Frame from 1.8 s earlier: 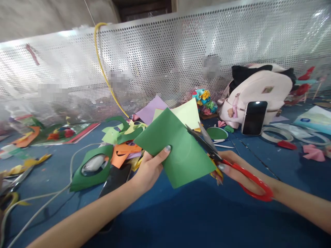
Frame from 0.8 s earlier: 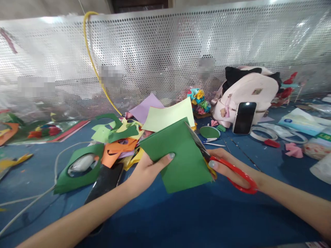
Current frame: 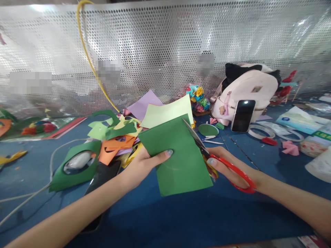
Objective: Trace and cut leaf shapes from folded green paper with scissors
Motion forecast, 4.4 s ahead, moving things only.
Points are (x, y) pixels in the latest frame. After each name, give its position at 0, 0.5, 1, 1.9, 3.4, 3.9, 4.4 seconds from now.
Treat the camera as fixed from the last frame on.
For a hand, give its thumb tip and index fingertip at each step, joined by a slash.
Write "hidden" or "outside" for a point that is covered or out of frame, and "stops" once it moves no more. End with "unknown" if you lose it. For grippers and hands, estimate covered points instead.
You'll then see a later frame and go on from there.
left hand: (175, 150)/(176, 141) (175, 150)/(176, 141) (174, 150)/(176, 141) (170, 150)/(173, 144) (172, 143)/(171, 150) (174, 148)/(173, 154) (175, 149)/(174, 155)
right hand: (207, 161)/(200, 165) (207, 160)/(199, 156) (204, 157)/(209, 167) (204, 158)/(212, 167) unknown

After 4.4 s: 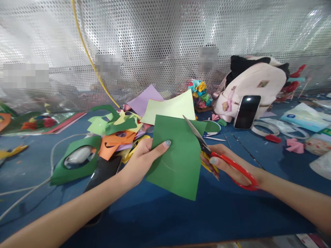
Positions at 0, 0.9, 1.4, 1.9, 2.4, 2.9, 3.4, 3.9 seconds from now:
folded green paper: (177, 154) (171, 151) (168, 151) (163, 152) (157, 154) (157, 152) (161, 158) (161, 164)
left hand: (177, 144)/(176, 151) (174, 141)/(173, 149) (170, 139)/(168, 148) (167, 140)/(167, 146) (167, 143)/(164, 148) (165, 141)/(164, 146) (167, 144)/(168, 150) (168, 149)/(168, 155)
right hand: (209, 159)/(206, 158) (206, 156)/(210, 165) (204, 155)/(212, 164) (199, 157)/(209, 163) (198, 158)/(206, 164) (202, 163)/(207, 166) (210, 163)/(211, 170) (207, 167)/(211, 170)

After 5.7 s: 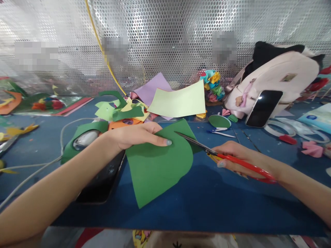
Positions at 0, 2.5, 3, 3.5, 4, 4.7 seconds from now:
folded green paper: (159, 160) (170, 180) (181, 154) (187, 126) (175, 127) (158, 114)
scissors with red and yellow handles: (218, 155) hidden (221, 119) (242, 116) (236, 120) (225, 150)
left hand: (172, 144)/(172, 152) (187, 165)/(166, 163) (176, 119)/(175, 138) (208, 159)/(199, 160) (196, 139)/(191, 162) (177, 119)/(184, 142)

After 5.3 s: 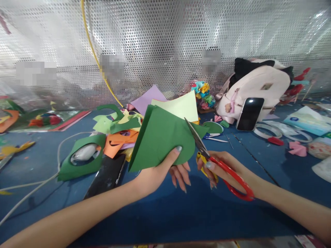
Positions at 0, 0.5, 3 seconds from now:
folded green paper: (164, 137) (165, 139) (171, 143)
scissors with red and yellow handles: (209, 158) (210, 160) (216, 164)
left hand: (184, 146)/(191, 171) (185, 147)/(190, 172) (194, 153)/(193, 185)
right hand: (202, 163)/(206, 172) (202, 169)/(208, 175) (215, 170)/(207, 168)

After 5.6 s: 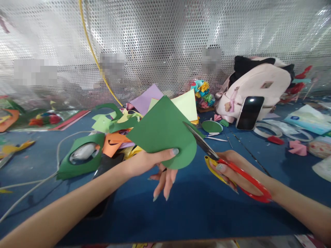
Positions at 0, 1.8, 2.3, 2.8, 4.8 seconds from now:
folded green paper: (165, 132) (174, 141) (171, 142) (169, 142) (180, 143)
left hand: (178, 150)/(173, 183) (180, 160)/(171, 191) (177, 161)/(178, 175) (174, 161)/(164, 184) (183, 153)/(180, 171)

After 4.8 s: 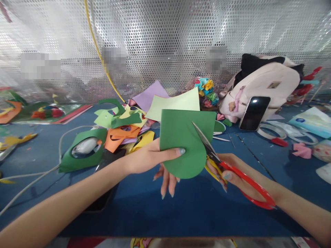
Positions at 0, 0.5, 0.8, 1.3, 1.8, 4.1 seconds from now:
left hand: (188, 151)/(183, 168) (187, 152)/(182, 170) (186, 152)/(180, 170) (183, 152)/(177, 168) (178, 153)/(174, 168) (186, 142)/(180, 173)

